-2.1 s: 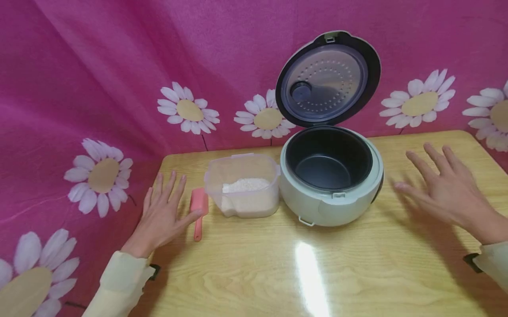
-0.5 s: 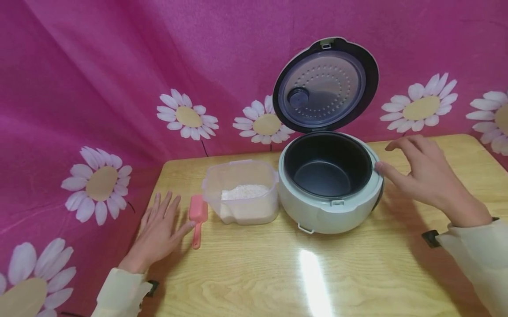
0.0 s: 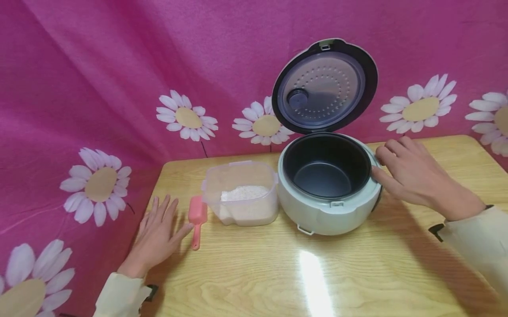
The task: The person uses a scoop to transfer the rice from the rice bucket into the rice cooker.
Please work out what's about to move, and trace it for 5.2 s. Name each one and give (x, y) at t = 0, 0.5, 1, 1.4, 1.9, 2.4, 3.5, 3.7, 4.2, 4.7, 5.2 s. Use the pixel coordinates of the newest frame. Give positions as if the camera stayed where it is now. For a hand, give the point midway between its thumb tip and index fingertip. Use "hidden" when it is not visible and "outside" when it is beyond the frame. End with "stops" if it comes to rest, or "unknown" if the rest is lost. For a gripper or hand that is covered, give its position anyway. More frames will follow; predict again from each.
pink plastic scoop: (198, 216) (198, 216) (198, 216) (197, 216) (198, 214) (199, 215) (187, 205) (181, 203) (168, 196) (175, 191) (186, 184)
left hand: (191, 209) (192, 217) (201, 236) (204, 232) (205, 226) (202, 226) (186, 217) (179, 215) (165, 210) (170, 206) (179, 199)

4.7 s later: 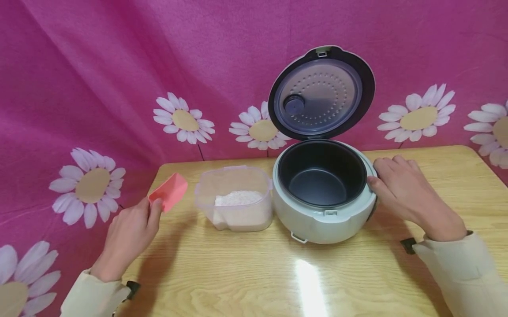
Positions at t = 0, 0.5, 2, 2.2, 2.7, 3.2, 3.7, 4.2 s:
pink plastic scoop: (167, 194) (179, 188) (215, 192) (218, 193) (223, 197) (228, 198) (230, 197) (235, 197)
left hand: (162, 209) (172, 203) (207, 200) (208, 199) (215, 196) (224, 196) (226, 199) (232, 200)

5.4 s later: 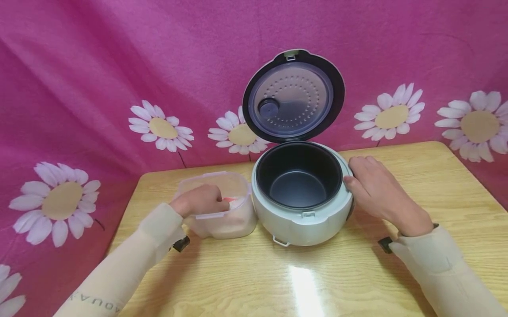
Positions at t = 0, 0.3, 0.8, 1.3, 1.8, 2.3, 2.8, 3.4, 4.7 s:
pink plastic scoop: (230, 202) (231, 201) (231, 202) (231, 201) (232, 201) (232, 200) (232, 200) (229, 197) (216, 189)
left hand: (226, 207) (227, 207) (228, 205) (229, 205) (228, 203) (227, 203) (226, 203) (220, 199) (200, 191)

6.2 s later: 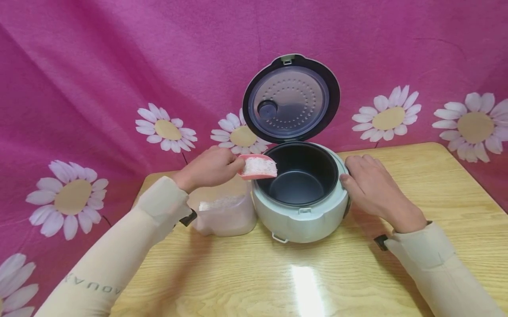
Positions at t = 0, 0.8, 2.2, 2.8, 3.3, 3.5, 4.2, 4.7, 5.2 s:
pink plastic scoop: (256, 166) (267, 165) (244, 151) (210, 173) (207, 192) (208, 196) (209, 201) (215, 204) (214, 204)
left hand: (240, 168) (250, 165) (225, 154) (194, 176) (195, 194) (196, 197) (201, 196) (211, 197) (209, 200)

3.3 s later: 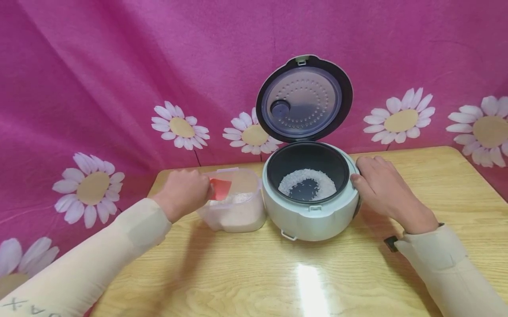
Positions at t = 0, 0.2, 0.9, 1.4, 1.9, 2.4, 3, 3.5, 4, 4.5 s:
pink plastic scoop: (219, 188) (220, 192) (220, 197) (226, 200) (225, 201) (225, 201) (228, 201) (231, 200) (234, 199) (239, 197)
left hand: (208, 189) (208, 193) (213, 192) (222, 193) (220, 196) (218, 201) (223, 202) (225, 201) (231, 199) (234, 197)

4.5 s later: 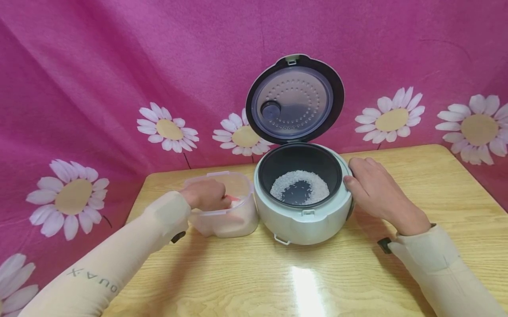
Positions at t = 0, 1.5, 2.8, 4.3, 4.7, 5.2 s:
pink plastic scoop: (230, 201) (233, 197) (226, 187) (239, 168) (253, 166) (264, 166)
left hand: (226, 201) (228, 198) (212, 189) (223, 172) (238, 171) (248, 169)

